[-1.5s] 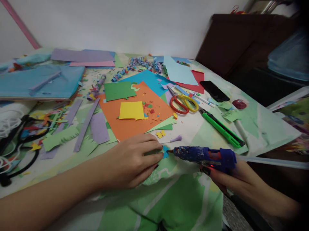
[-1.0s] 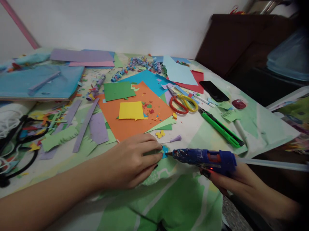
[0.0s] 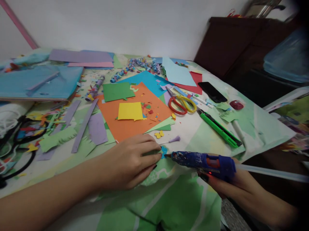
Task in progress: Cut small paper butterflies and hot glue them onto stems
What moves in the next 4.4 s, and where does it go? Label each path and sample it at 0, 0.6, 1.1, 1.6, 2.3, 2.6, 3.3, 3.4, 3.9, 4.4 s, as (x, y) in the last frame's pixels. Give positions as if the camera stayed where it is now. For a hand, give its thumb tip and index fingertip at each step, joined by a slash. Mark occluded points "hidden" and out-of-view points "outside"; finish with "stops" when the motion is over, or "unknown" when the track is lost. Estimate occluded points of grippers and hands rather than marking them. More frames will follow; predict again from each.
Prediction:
blue hot glue gun: (204, 162) (217, 130) (182, 130) (191, 142) (191, 143) (190, 144) (191, 162) (191, 162) (191, 161) (189, 165)
white string with purple tassel: (169, 142) (169, 142) (164, 143) (167, 152) (171, 153) (171, 153) hidden hidden hidden hidden
left hand: (155, 164)/(166, 161) (155, 162)/(166, 161) (151, 143)/(149, 147) (153, 150)/(158, 154) (152, 157)/(161, 157) (152, 158)/(161, 158) (150, 159)/(161, 158) (151, 159)/(160, 159) (151, 158)/(161, 158) (152, 158)/(159, 158)
right hand: (203, 174)/(202, 178) (198, 145)/(201, 134) (178, 142)/(180, 136) (182, 153)/(184, 150) (183, 154)/(185, 149) (182, 154)/(184, 150) (183, 169)/(180, 157) (183, 169)/(180, 158) (184, 167)/(181, 159) (184, 170)/(181, 161)

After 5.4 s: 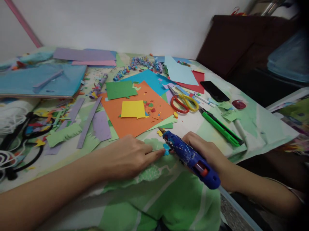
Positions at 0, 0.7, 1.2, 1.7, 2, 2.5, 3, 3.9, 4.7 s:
blue hot glue gun: (190, 158) (199, 137) (203, 132) (211, 131) (216, 129) (216, 127) (210, 150) (200, 151) (200, 152)
blue paper butterfly: (166, 150) (171, 145) (160, 153) stops
yellow and red paper butterfly: (160, 133) (160, 133) (160, 133) (160, 133) (160, 129) (159, 123) (158, 123) (160, 127) (160, 127)
white string with purple tassel: hidden (165, 144) (164, 153) (155, 152) stops
left hand: (148, 155)/(164, 153) (152, 146)/(154, 152) (150, 151)/(139, 157) (153, 128)/(150, 128) (164, 135)/(163, 133) (161, 126)/(159, 121) (160, 126)/(156, 124) (162, 130)/(159, 127) (161, 131)/(159, 128)
right hand: (185, 163)/(183, 156) (187, 149)/(181, 144) (192, 145)/(185, 145) (195, 140)/(191, 142) (199, 140)/(196, 141) (201, 138)/(196, 135) (197, 158)/(196, 158) (189, 155)/(196, 161) (187, 157)/(196, 161)

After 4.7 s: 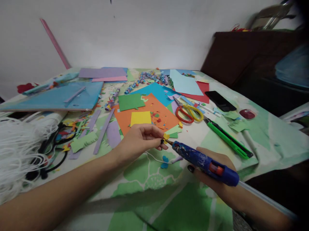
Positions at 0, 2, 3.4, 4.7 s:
blue hot glue gun: (204, 163) (254, 169) (202, 170) (203, 172)
left hand: (166, 141)/(164, 138) (165, 143)/(165, 140) (165, 148)/(166, 144) (165, 146)/(165, 142)
right hand: (191, 167)/(200, 172) (223, 169)/(221, 160) (194, 176)/(200, 178) (197, 175)/(201, 178)

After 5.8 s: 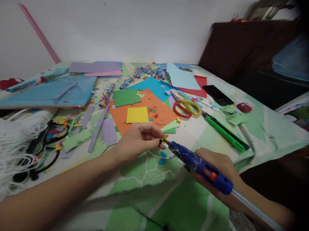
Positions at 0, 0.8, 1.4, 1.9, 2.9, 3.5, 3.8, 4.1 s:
blue hot glue gun: (199, 166) (201, 166) (258, 157) (282, 127) (278, 133) stops
yellow and red paper butterfly: (165, 137) (165, 137) (164, 137) (165, 138) (169, 148) (168, 150) (167, 152) (170, 142)
left hand: (163, 144)/(163, 138) (164, 141)/(163, 137) (163, 139)/(162, 136) (164, 140)/(163, 137) (165, 145)/(169, 146) (164, 144)/(170, 147) (165, 144)/(170, 147) (162, 138)/(169, 126)
right hand: (192, 169)/(197, 172) (194, 168)/(199, 173) (237, 157)/(239, 148) (275, 130)/(284, 135) (171, 144)/(167, 145) (169, 147)/(166, 148) (169, 146)/(167, 147) (174, 141)/(171, 139)

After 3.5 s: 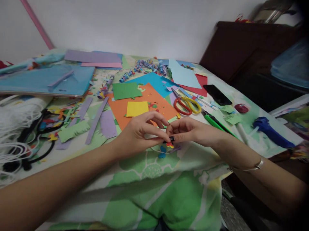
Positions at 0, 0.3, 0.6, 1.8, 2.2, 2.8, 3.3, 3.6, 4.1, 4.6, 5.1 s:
yellow and red paper butterfly: (169, 144) (168, 146) (171, 137) (173, 132) (166, 146) (163, 154) stops
left hand: (166, 138)/(171, 141) (167, 138)/(171, 142) (164, 132)/(171, 121) (170, 157)/(174, 165) outside (164, 176)/(166, 162) (163, 175)/(166, 162) (163, 175)/(166, 161) (166, 176)/(167, 157) stops
right hand: (170, 141)/(167, 142) (171, 140)/(168, 141) (176, 136)/(172, 134) (180, 129)/(177, 128) (169, 141)/(169, 143) (167, 148)/(167, 151) (165, 150)/(164, 151) stops

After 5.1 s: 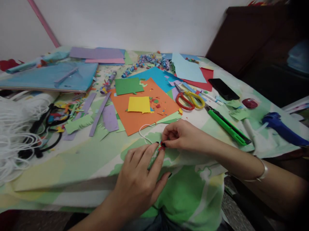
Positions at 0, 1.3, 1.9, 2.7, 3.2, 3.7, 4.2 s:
yellow and red paper butterfly: (161, 148) (161, 147) (159, 102) (149, 103) (154, 95) stops
white string with purple tassel: (150, 141) (150, 141) (164, 111) (154, 105) (159, 110) stops
left hand: (165, 170)/(165, 152) (163, 171)/(165, 152) (162, 113)/(158, 109) (159, 93)/(154, 98) (159, 99)/(156, 101) stops
right hand: (166, 145)/(164, 145) (167, 145)/(164, 146) (164, 100)/(165, 101) (159, 96)/(157, 98) (162, 94)/(162, 98) stops

